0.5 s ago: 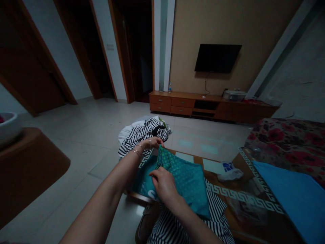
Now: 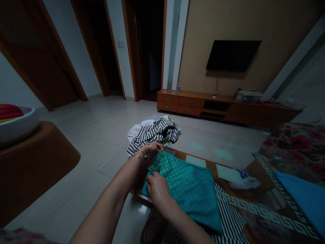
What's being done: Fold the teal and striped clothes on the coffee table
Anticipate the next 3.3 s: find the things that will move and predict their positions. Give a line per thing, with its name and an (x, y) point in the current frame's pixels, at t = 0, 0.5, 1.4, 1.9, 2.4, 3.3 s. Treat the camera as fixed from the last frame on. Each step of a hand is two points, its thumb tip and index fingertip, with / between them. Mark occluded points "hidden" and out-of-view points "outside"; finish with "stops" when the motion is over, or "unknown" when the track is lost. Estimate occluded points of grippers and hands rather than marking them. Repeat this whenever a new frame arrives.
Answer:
right hand: (151, 182)/(146, 182) (149, 205)/(144, 195) (233, 194)/(226, 190) (234, 192)/(227, 189) (236, 192)/(228, 189) (203, 169)/(202, 165)

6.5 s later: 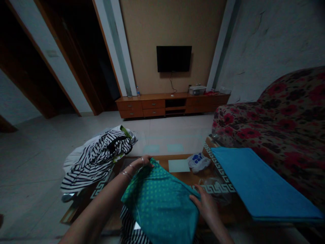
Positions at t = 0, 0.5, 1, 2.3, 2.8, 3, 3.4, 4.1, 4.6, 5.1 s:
teal T-shirt with green dots: (164, 202) (166, 206) (197, 199) (260, 170) (263, 177) (263, 181) (258, 174) (256, 178) stops
right hand: (193, 196)/(192, 187) (199, 199)/(199, 198) (242, 217)/(232, 207) (309, 186)/(291, 180) (317, 193)/(307, 190) (315, 198)/(310, 195) (312, 200)/(307, 196) (319, 205)/(314, 198) (314, 192)/(310, 187) (242, 162)/(243, 157)

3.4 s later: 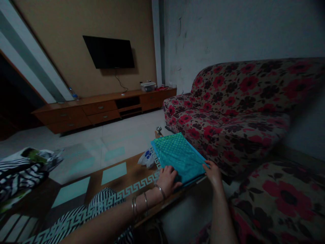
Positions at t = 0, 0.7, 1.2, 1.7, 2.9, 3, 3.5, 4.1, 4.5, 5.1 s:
black-and-white striped shirt: (20, 176) (20, 176) (20, 176) (20, 176) outside outside hidden hidden outside hidden
left hand: (180, 182)/(177, 176) (175, 187)/(177, 187) (178, 197)/(180, 189) (177, 217)/(179, 196) outside outside unknown
right hand: (204, 164)/(204, 162) (207, 166)/(206, 162) (202, 159)/(203, 155) (166, 151)/(168, 147) (120, 198)/(118, 190) (95, 206)/(99, 189) outside outside outside outside

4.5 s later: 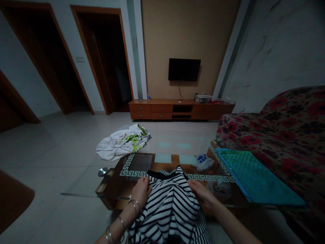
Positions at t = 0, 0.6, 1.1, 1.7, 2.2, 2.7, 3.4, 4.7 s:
black-and-white striped shirt: (167, 203) (160, 208) (158, 216) (164, 204) (180, 159) (176, 170) (173, 180) (172, 182)
left hand: (149, 187)/(151, 184) (140, 196)/(142, 196) (140, 201)/(140, 201) (116, 164)/(117, 164) (89, 103)/(92, 97) (137, 118)/(137, 117) (141, 189)/(144, 184) (129, 222)/(133, 213)
right hand: (186, 183)/(185, 186) (170, 217)/(163, 209) (167, 211)/(162, 204) (214, 165)/(216, 166) (305, 104)/(307, 101) (226, 124)/(223, 125) (209, 187)/(206, 184) (219, 220)/(219, 215)

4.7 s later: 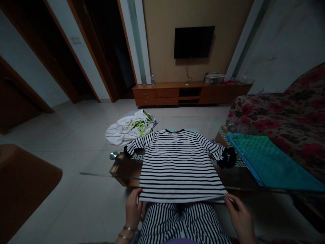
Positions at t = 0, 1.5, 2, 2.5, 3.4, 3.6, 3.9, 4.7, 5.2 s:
black-and-white striped shirt: (179, 165) (178, 171) (188, 171) (209, 183) (177, 151) (177, 151) (177, 153) (179, 158) (181, 151)
left hand: (140, 198)/(142, 191) (138, 211)/(137, 206) (113, 179)/(109, 169) (92, 141)/(85, 132) (166, 140)/(164, 136) (167, 140)/(164, 135) (167, 141)/(165, 136) (170, 148)/(168, 141) (175, 138)/(174, 133)

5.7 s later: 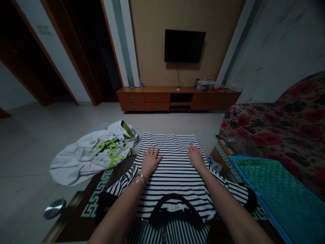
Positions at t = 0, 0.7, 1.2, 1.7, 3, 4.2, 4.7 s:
black-and-white striped shirt: (172, 173) (168, 181) (171, 185) (167, 186) (166, 193) (168, 242) outside
left hand: (161, 156)/(159, 148) (133, 172)/(138, 166) (90, 224)/(99, 203) (72, 206)/(73, 196) outside outside outside
right hand: (188, 151)/(188, 147) (194, 171)/(190, 163) (210, 205)/(203, 195) (211, 209)/(203, 198) (257, 214)/(254, 208) outside (227, 204)/(219, 197)

